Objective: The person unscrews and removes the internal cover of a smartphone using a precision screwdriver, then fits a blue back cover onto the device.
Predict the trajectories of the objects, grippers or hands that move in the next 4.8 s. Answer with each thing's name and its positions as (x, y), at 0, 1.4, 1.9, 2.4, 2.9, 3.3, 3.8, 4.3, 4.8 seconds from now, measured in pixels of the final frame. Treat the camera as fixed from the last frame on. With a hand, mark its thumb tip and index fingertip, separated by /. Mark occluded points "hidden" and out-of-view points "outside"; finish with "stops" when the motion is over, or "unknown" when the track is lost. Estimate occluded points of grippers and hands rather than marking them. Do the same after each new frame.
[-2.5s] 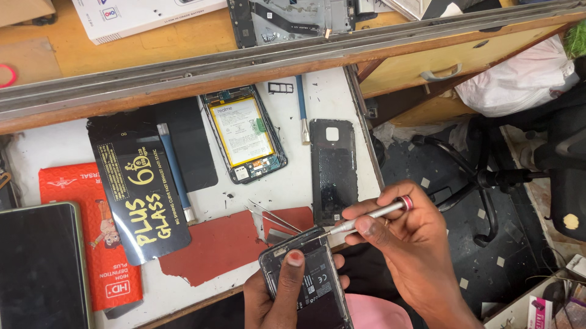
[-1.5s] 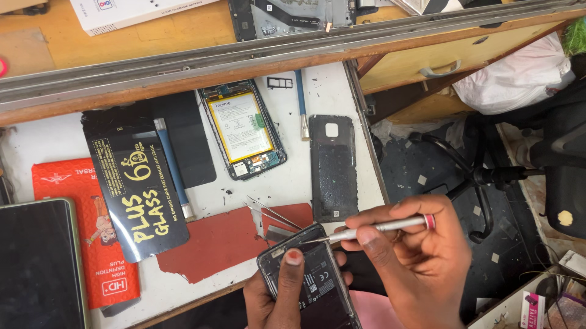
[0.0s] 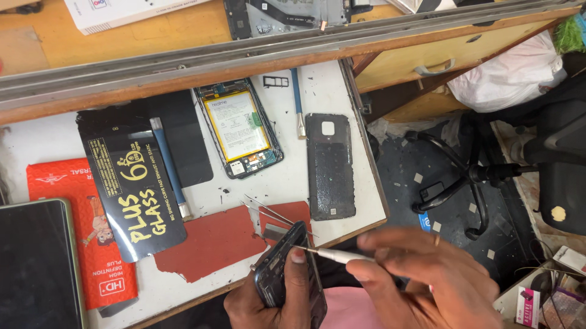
silver precision screwdriver with pink cap: (359, 260) (377, 258) (379, 262) (388, 187) (384, 179) (388, 203) (376, 205) (378, 206) (387, 228)
left hand: (296, 252)/(288, 238) (303, 256)/(296, 239) (305, 248)/(299, 235) (302, 238)/(309, 241) (299, 230)/(307, 235) (298, 229)/(307, 235) (296, 232)/(308, 235) (304, 234)/(311, 236) (310, 240)/(303, 245)
right hand: (355, 261)/(381, 259) (348, 267)/(395, 244) (361, 257)/(400, 246) (379, 188)/(398, 185) (374, 179)/(393, 176) (391, 202)/(404, 193) (377, 202)/(390, 193) (376, 205)/(390, 196) (382, 229)/(406, 214)

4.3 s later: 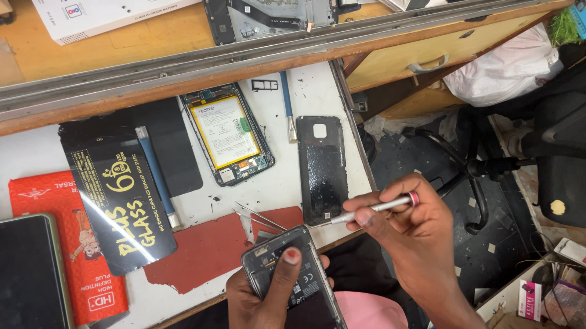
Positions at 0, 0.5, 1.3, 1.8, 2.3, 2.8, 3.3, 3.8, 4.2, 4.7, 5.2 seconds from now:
black smartphone with back removed: (293, 285) (286, 293) (282, 289) (277, 281) (276, 287) (277, 284) (286, 283) (282, 282) (285, 287) (286, 287) (292, 285)
silver precision screwdriver with pink cap: (369, 211) (378, 235) (378, 248) (354, 257) (359, 251) (363, 245) (378, 242) (375, 250) (394, 200) (374, 195) (385, 221)
left hand: (294, 242)/(302, 242) (301, 247)/(295, 251) (298, 246)/(292, 247) (294, 253)/(282, 240) (286, 256)/(277, 247) (294, 254)/(286, 243) (305, 253)/(291, 239) (303, 253)/(289, 238) (299, 244)/(294, 243) (291, 240)/(290, 243) (302, 249)/(300, 238)
right hand: (367, 210)/(381, 201) (373, 235)/(396, 219) (369, 251)/(403, 236) (350, 258)/(364, 259) (325, 244)/(358, 238) (352, 254)/(367, 226) (355, 249)/(396, 227) (363, 259)/(392, 244) (386, 202)/(406, 195) (364, 197)/(380, 187) (386, 222)/(398, 205)

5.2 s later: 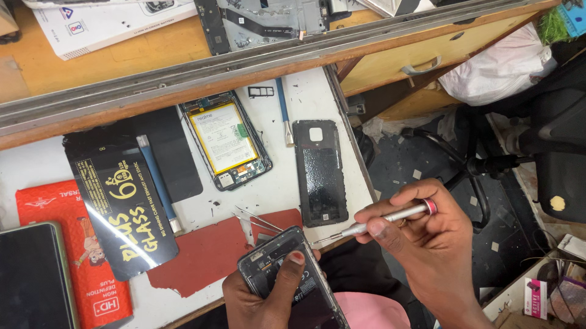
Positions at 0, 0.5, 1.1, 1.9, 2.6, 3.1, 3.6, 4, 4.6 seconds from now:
silver precision screwdriver with pink cap: (380, 220) (371, 219) (371, 223) (374, 225) (373, 224) (373, 225) (368, 221) (369, 227) (373, 228)
left hand: (300, 250)/(298, 240) (304, 251)/(299, 243) (307, 250)/(301, 247) (310, 252)/(301, 247) (310, 253)/(304, 247) (310, 251)/(305, 248) (311, 251)/(305, 245) (302, 243)/(298, 248) (305, 252)/(300, 254)
right hand: (381, 221)/(392, 204) (369, 221)/(380, 203) (368, 225)/(382, 204) (371, 231)/(387, 204) (370, 230)/(387, 203) (369, 234)/(385, 204) (365, 232)/(379, 200) (368, 236)/(380, 199) (373, 236)/(390, 203)

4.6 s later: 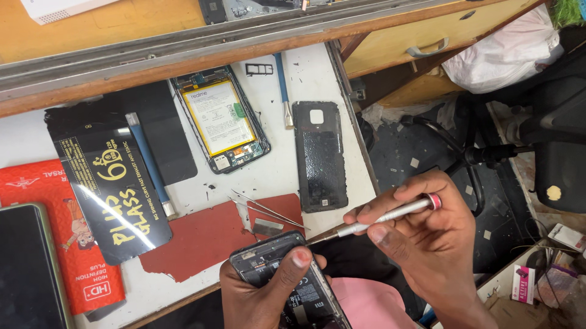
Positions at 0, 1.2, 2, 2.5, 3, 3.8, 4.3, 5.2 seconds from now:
black smartphone with back removed: (289, 288) (288, 293) (294, 296) (293, 297) (288, 293) (285, 281) (285, 280) (276, 272)
silver precision screwdriver with pink cap: (377, 219) (402, 261) (410, 265) (416, 267) (422, 259) (391, 258) (386, 257) (368, 246)
left hand: (304, 242)/(298, 243) (305, 264)/(308, 257) (312, 277)/(312, 271) (312, 275)/(312, 275) (305, 262)/(300, 255) (299, 251)/(294, 243) (302, 246)/(292, 240) (295, 245)/(279, 237)
right hand: (377, 227)/(397, 194) (395, 270)/(434, 236) (403, 268)/(439, 233) (409, 280)/(447, 235) (413, 264)/(458, 230) (378, 267)/(426, 237) (372, 264)/(415, 238) (337, 235)/(370, 222)

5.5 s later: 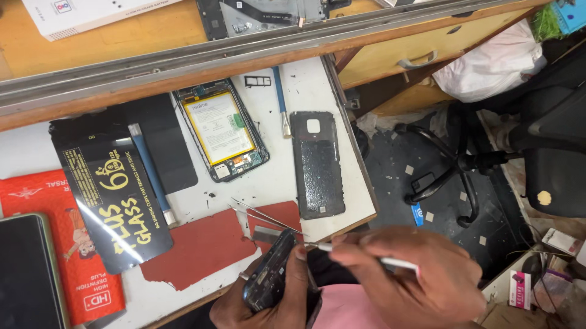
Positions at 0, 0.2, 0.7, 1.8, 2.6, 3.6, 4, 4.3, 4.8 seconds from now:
silver precision screwdriver with pink cap: (368, 255) (360, 260) (358, 246) (359, 246) (372, 184) (372, 176) (371, 177) (368, 179) (360, 186)
left hand: (297, 253)/(281, 243) (295, 253)/(280, 244) (288, 250)/(272, 242) (291, 247)/(276, 237) (275, 240)/(275, 233) (279, 233)/(288, 228) (282, 233)/(290, 231) stops
right hand: (340, 254)/(366, 235) (339, 270)/(326, 243) (332, 240)/(366, 229) (346, 245)/(365, 237) (364, 187)/(379, 177) (365, 179)/(379, 171) (363, 178)/(377, 172) (361, 180)/(374, 175) (354, 188)/(368, 183)

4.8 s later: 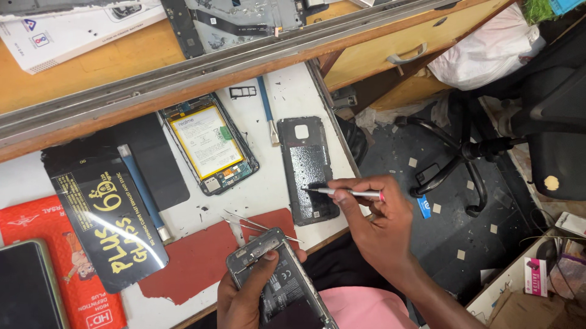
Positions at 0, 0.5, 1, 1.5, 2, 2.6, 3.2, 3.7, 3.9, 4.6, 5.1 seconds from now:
black smartphone with back removed: (280, 286) (281, 287) (296, 285) (295, 290) (295, 292) (295, 292) (299, 293) (295, 296) stops
silver precision screwdriver with pink cap: (348, 193) (352, 194) (328, 237) (324, 236) (323, 238) (325, 238) (329, 239) (332, 243) (332, 245) (329, 246) (331, 252)
left hand: (271, 245)/(283, 243) (274, 245)/(284, 243) (300, 257)/(296, 244) (298, 263)/(291, 249) (259, 269)/(289, 246) (254, 263)/(290, 250) (258, 270)/(278, 256) (252, 264)/(275, 242) (256, 267)/(274, 240) (263, 274)/(279, 242) (261, 272)/(280, 249)
right hand: (342, 195)/(356, 190) (349, 196)/(362, 189) (334, 235)/(339, 222) (331, 234)/(337, 218) (331, 236)/(336, 218) (331, 237)/(336, 219) (334, 235)/(339, 215) (342, 236)/(348, 217) (340, 241)/(346, 222) (338, 245)/(343, 225) (334, 252)/(347, 231)

